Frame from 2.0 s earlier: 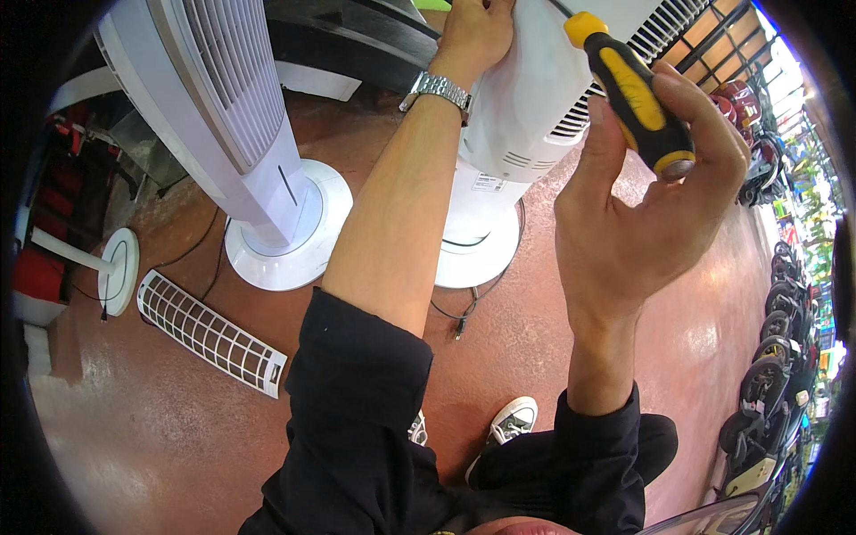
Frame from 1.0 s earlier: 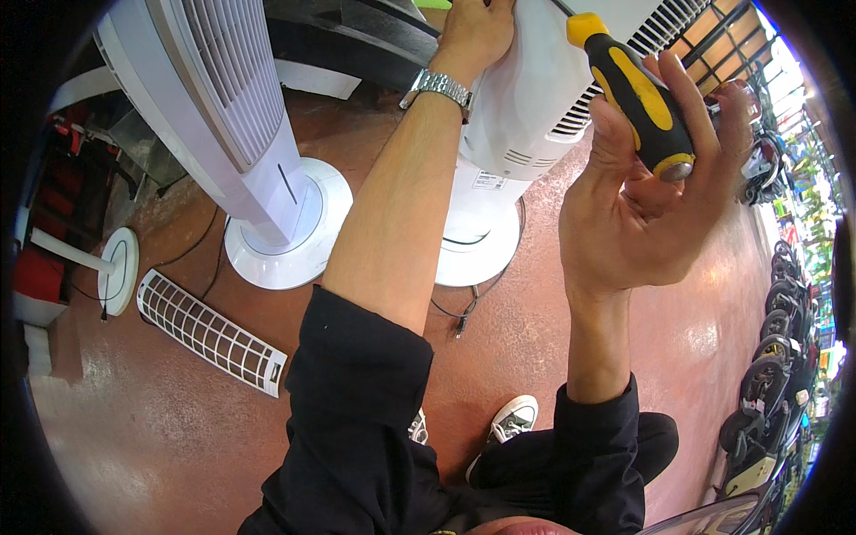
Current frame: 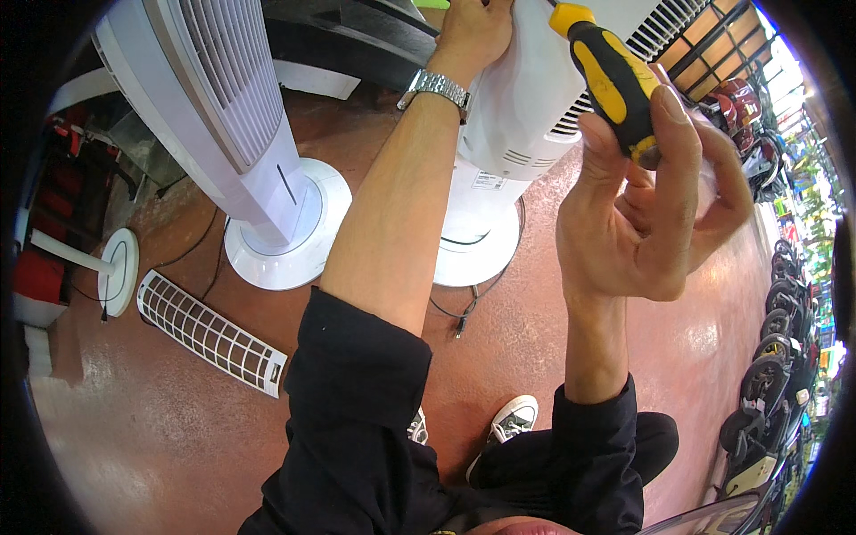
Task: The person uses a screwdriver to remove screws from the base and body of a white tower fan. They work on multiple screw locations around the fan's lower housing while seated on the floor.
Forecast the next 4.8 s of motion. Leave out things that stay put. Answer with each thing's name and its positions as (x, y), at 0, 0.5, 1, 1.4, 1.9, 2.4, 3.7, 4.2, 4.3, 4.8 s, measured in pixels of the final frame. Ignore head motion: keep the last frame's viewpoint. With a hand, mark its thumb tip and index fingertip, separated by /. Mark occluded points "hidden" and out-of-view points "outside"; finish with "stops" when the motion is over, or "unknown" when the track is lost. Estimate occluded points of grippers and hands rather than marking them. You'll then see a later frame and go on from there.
yellow and black screwdriver: (593, 48) (603, 48) (606, 46) (611, 49) (602, 49) (614, 55) (614, 46) (621, 74) (631, 87) (622, 64)
right hand: (597, 116)/(657, 85) (598, 112)/(662, 65) (602, 118)/(653, 72) (623, 123)/(670, 89) (630, 132)/(692, 97) (634, 112)/(690, 81) (635, 115)/(688, 58) (615, 121)/(670, 96) (633, 145)/(687, 125) (620, 102)/(663, 80)

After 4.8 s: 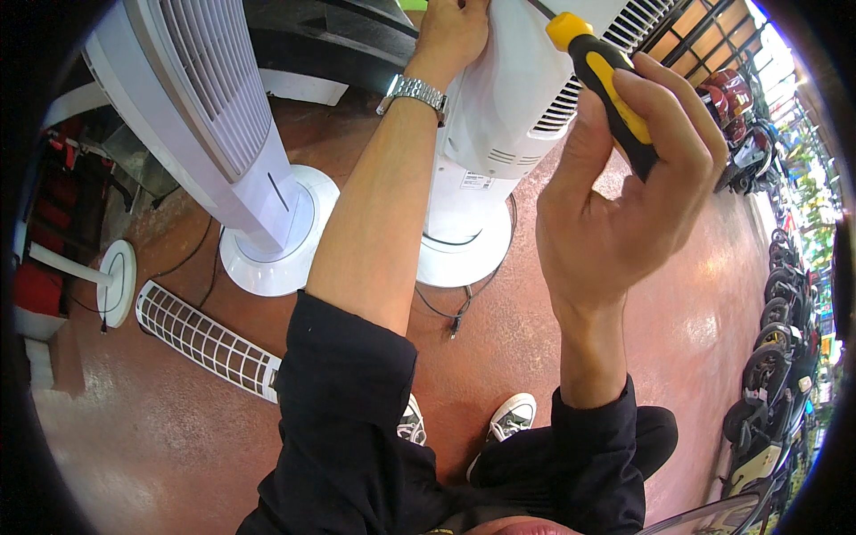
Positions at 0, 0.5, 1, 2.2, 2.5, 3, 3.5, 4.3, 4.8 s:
yellow and black screwdriver: (588, 55) (578, 42) (576, 46) (572, 56) (574, 68) (606, 92) (595, 56) (580, 47) (571, 42)
right hand: (589, 94)/(631, 68) (568, 74)/(609, 44) (588, 88)/(639, 64) (574, 103)/(575, 58) (567, 132)/(604, 91) (610, 170)/(667, 125) (581, 91)/(652, 67) (559, 86)/(622, 54) (558, 96)/(610, 57)

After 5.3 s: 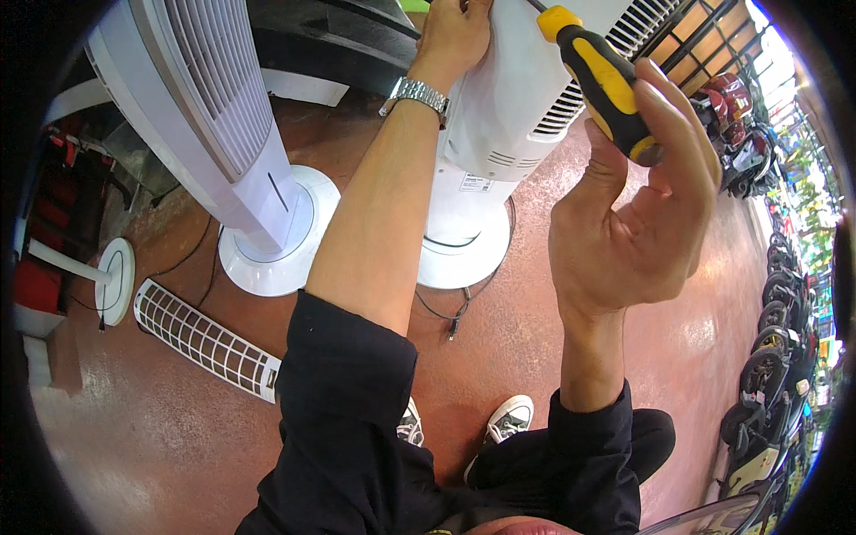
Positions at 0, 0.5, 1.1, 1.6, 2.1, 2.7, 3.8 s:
yellow and black screwdriver: (578, 48) (574, 50) (568, 53) (579, 48) (581, 49) (605, 86) (563, 24)
right hand: (578, 112)/(630, 76) (547, 107)/(621, 73) (547, 93)/(604, 60) (572, 74)/(623, 47) (573, 73)/(602, 51) (613, 147)/(646, 108) (589, 86)/(581, 55)

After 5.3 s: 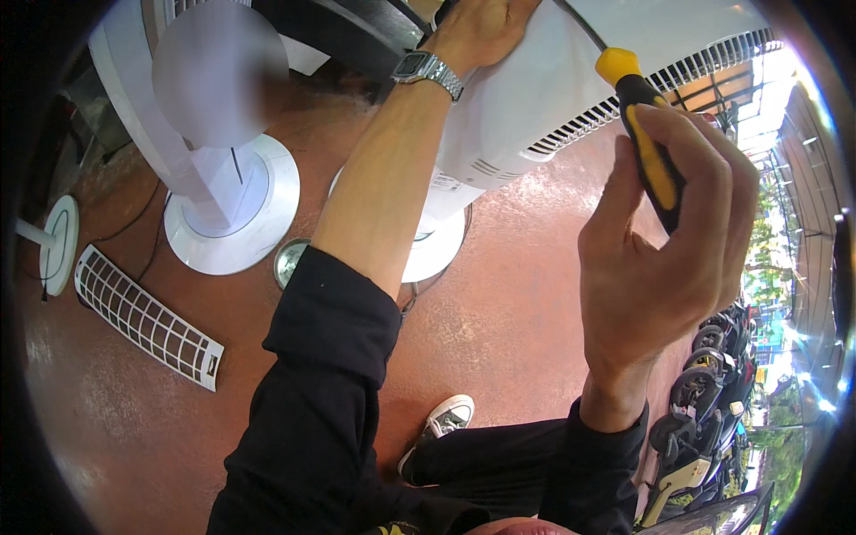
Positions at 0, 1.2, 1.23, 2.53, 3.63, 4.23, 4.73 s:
yellow and black screwdriver: (626, 80) (626, 90) (624, 87) (652, 140) (601, 233) (501, 240) (605, 236)
left hand: outside outside outside outside (323, 178)/(318, 165) (291, 272)/(292, 258) outside
right hand: (624, 129)/(648, 110) (614, 138)/(660, 123) (613, 136)/(656, 121) (639, 210)/(707, 213) (641, 286)/(683, 272) (554, 257)/(572, 234) (612, 301)/(669, 302)

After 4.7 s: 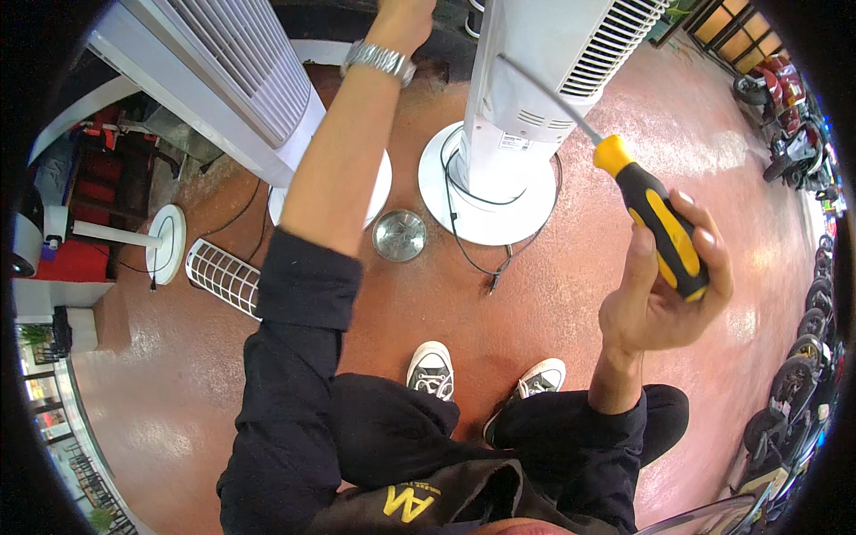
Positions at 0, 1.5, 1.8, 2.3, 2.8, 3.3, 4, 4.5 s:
yellow and black screwdriver: (615, 156) (498, 179) (489, 172) stops
left hand: outside (486, 109)/(479, 46) (481, 109)/(481, 56) (477, 99)/(480, 57) (487, 96)/(495, 55) (481, 97)/(489, 59) (480, 100)/(487, 56) (482, 101)/(480, 59)
right hand: (642, 230)/(704, 226) (486, 229)/(490, 222) (480, 214)/(499, 196) (507, 198)/(482, 189) (503, 205)/(496, 188) (511, 202)/(494, 184) (501, 196)/(490, 179) (495, 188)/(494, 172)

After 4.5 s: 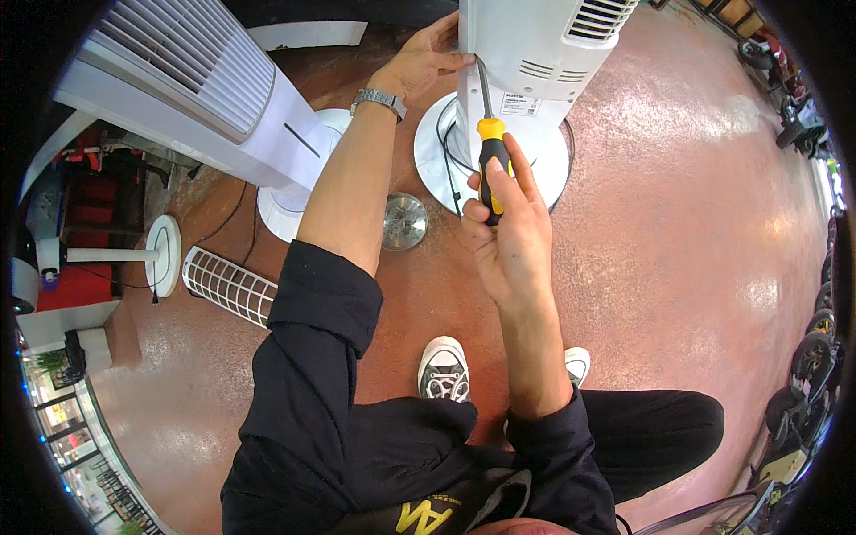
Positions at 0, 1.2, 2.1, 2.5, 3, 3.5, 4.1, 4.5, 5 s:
right hand: (499, 159)/(497, 140) (531, 159)/(502, 146) (502, 167)/(498, 151) (522, 174)/(502, 151) (474, 179)/(504, 149) (496, 158)/(502, 141) (511, 182)/(500, 174) (526, 184)/(496, 173) (531, 183)/(498, 171)

